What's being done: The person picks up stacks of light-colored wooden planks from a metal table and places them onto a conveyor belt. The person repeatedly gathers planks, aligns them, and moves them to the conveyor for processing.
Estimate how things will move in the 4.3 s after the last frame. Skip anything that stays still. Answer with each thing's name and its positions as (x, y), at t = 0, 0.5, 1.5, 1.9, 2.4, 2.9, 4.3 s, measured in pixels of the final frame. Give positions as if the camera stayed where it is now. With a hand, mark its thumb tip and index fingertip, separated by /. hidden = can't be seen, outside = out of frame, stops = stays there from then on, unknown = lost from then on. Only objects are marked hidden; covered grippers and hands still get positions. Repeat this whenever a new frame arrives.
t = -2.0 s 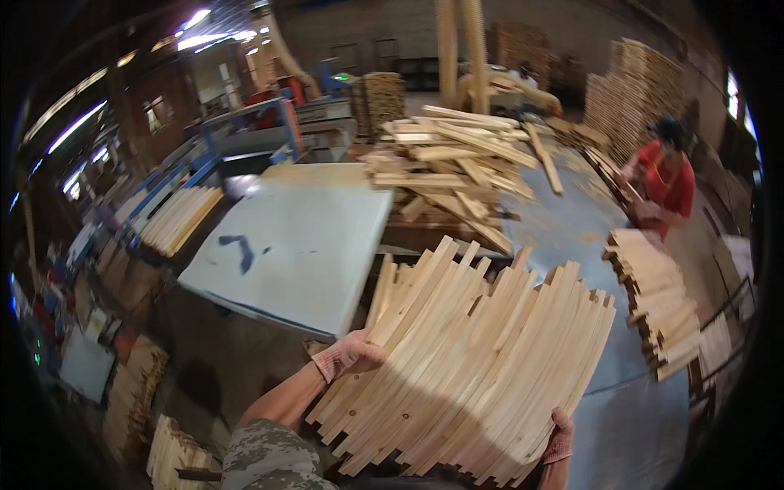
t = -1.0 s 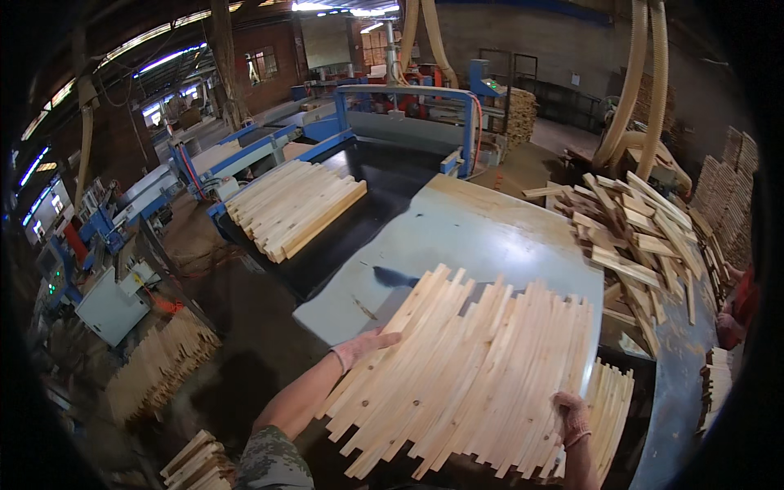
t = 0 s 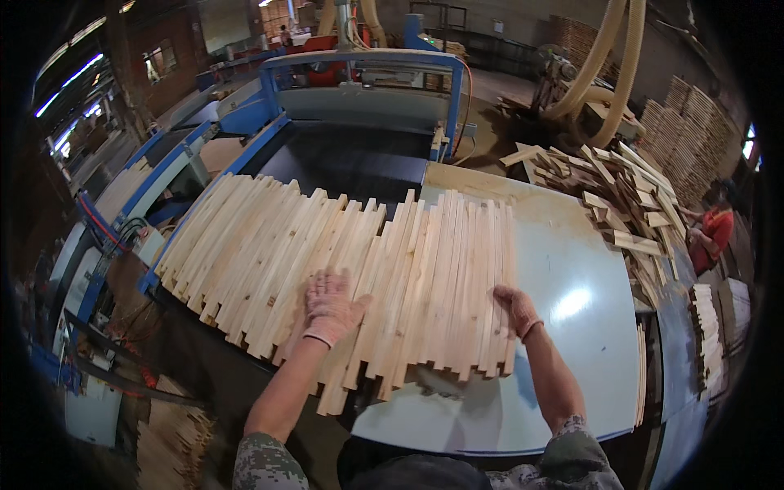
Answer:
batch of light wooden planks: (431, 292) (427, 294) (371, 301) (362, 293) (353, 301) (357, 293) (357, 293)
small batch of light wooden planks: hidden hidden (494, 298) (489, 292) (489, 292) (481, 286) (473, 299)
single narrow wooden plank: hidden hidden (394, 276) (393, 275) (408, 282) (428, 288) hidden
left hand: (369, 299)/(344, 271) (391, 315)/(380, 285) (382, 312)/(377, 290) (372, 338)/(368, 308) (322, 352)/(318, 313) (165, 255)/(144, 239) (301, 426)/(302, 425)
right hand: (501, 290)/(495, 292) (454, 286)/(480, 265) (421, 280)/(434, 252) (384, 294)/(402, 290) (406, 308)/(411, 317) (441, 345)/(452, 315) outside

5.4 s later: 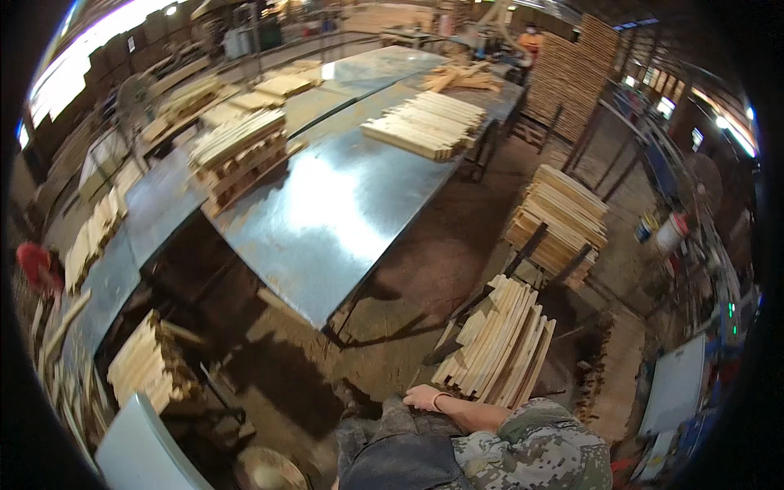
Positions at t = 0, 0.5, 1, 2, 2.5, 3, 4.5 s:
wide batch of light wooden planks: (416, 130) (416, 130) (416, 130) (416, 130) (416, 130) (415, 142) (403, 150)
left hand: (342, 465)/(346, 470) (274, 392)/(280, 395) (350, 333)/(351, 330) (337, 281)/(340, 285) (361, 234)/(362, 236) (389, 168)/(380, 174) (385, 159)/(378, 171)
right hand: (412, 403)/(412, 403) (402, 366)/(401, 368) (432, 342)/(430, 342) (446, 227)/(450, 234) (457, 146)/(466, 140) (469, 133)/(478, 134) (434, 136)/(428, 142)

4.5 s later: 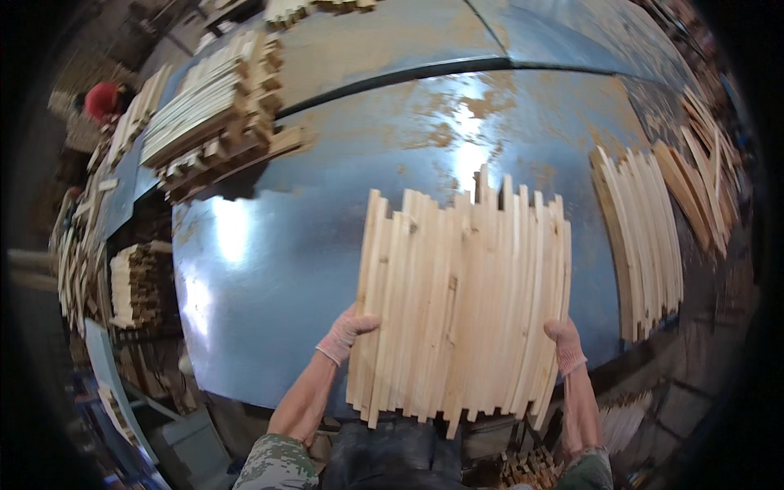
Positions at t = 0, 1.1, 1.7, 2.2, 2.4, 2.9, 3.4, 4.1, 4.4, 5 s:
wide batch of light wooden planks: (459, 306) (158, 358) (136, 420) (161, 453) (174, 469) outside (173, 474) (173, 469) (175, 481) (175, 482)
left hand: (380, 319)/(382, 298) (165, 460)/(152, 439) (174, 478)/(173, 474) outside outside outside outside outside outside (161, 475)/(158, 470)
right hand: (550, 325)/(540, 309) (188, 315)/(197, 287) (103, 384)/(106, 371) (126, 409)/(129, 405) (134, 432)/(137, 430) (149, 472)/(153, 470) (146, 450)/(149, 450) (153, 456)/(155, 453) (157, 467)/(160, 462) (138, 455)/(136, 444)

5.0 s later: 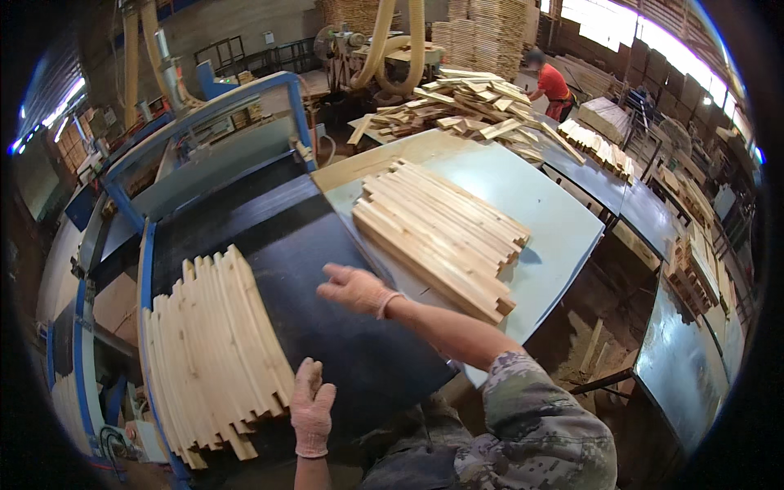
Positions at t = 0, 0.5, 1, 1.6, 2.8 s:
small batch of light wooden planks: (439, 235) (436, 242) (436, 245) (366, 286) (337, 306)
left hand: (329, 386)/(310, 362) (465, 327)/(423, 307) (477, 307)/(433, 288) (371, 341)/(321, 324) (154, 436)/(127, 437)
right hand: (321, 290)/(329, 269) (486, 207)/(496, 207) (467, 200)/(472, 205) (412, 264)/(427, 266) (385, 265)/(383, 256)

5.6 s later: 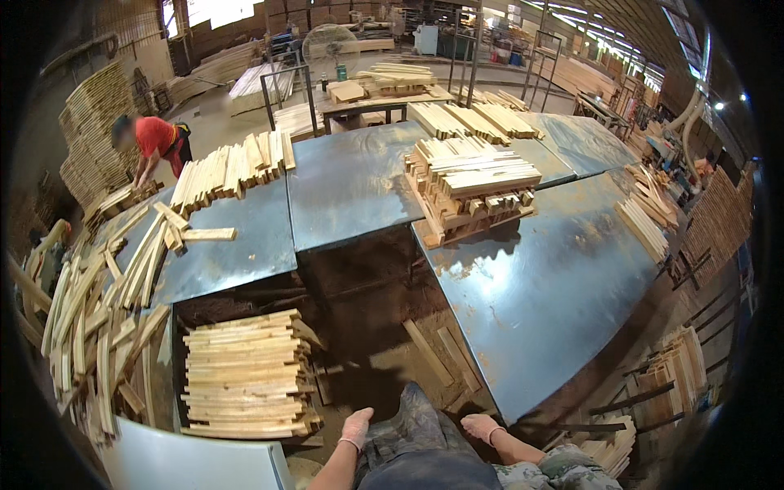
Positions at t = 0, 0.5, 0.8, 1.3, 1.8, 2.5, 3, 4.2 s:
batch of mixed wooden planks: (257, 160) (257, 160) (257, 160) (257, 160) (257, 160) (252, 162) (258, 165) (333, 201)
handful of wide wooden boards: hidden (252, 153) (252, 153) (252, 153) (252, 153) (252, 153) (259, 151) (333, 182)
left hand: (369, 411)/(371, 414) (334, 353)/(333, 359) (317, 295)/(320, 298) (248, 225)/(247, 231) (225, 208)/(216, 219) (219, 196)/(211, 215) (234, 180)/(227, 188) (307, 217)/(297, 224)
right hand: (460, 425)/(460, 428) (436, 338)/(440, 341) (385, 269)/(385, 270) (335, 219)/(343, 222) (307, 181)/(315, 175) (285, 168)/(289, 169) (290, 157)/(299, 158) (387, 206)/(396, 211)

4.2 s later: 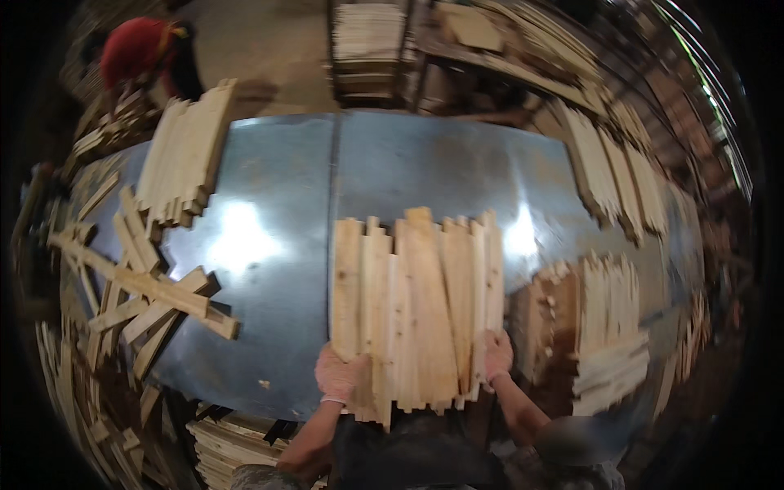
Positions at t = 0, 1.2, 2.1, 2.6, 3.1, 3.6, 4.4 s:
handful of wide wooden boards: (431, 304) (429, 358) (446, 381) (444, 405) (433, 401) (448, 453) (275, 480)
left hand: (367, 354)/(346, 346) (414, 387)/(404, 372) (430, 403)/(428, 393) (437, 406)/(437, 399) (419, 423)/(397, 413) (374, 399)/(364, 379) outside/(342, 485)
right hand: (489, 332)/(495, 330) (434, 381)/(431, 362) (431, 391)/(427, 371) (440, 408)/(437, 400) (443, 391)/(446, 387) (456, 441)/(458, 432) (310, 471)/(313, 454)

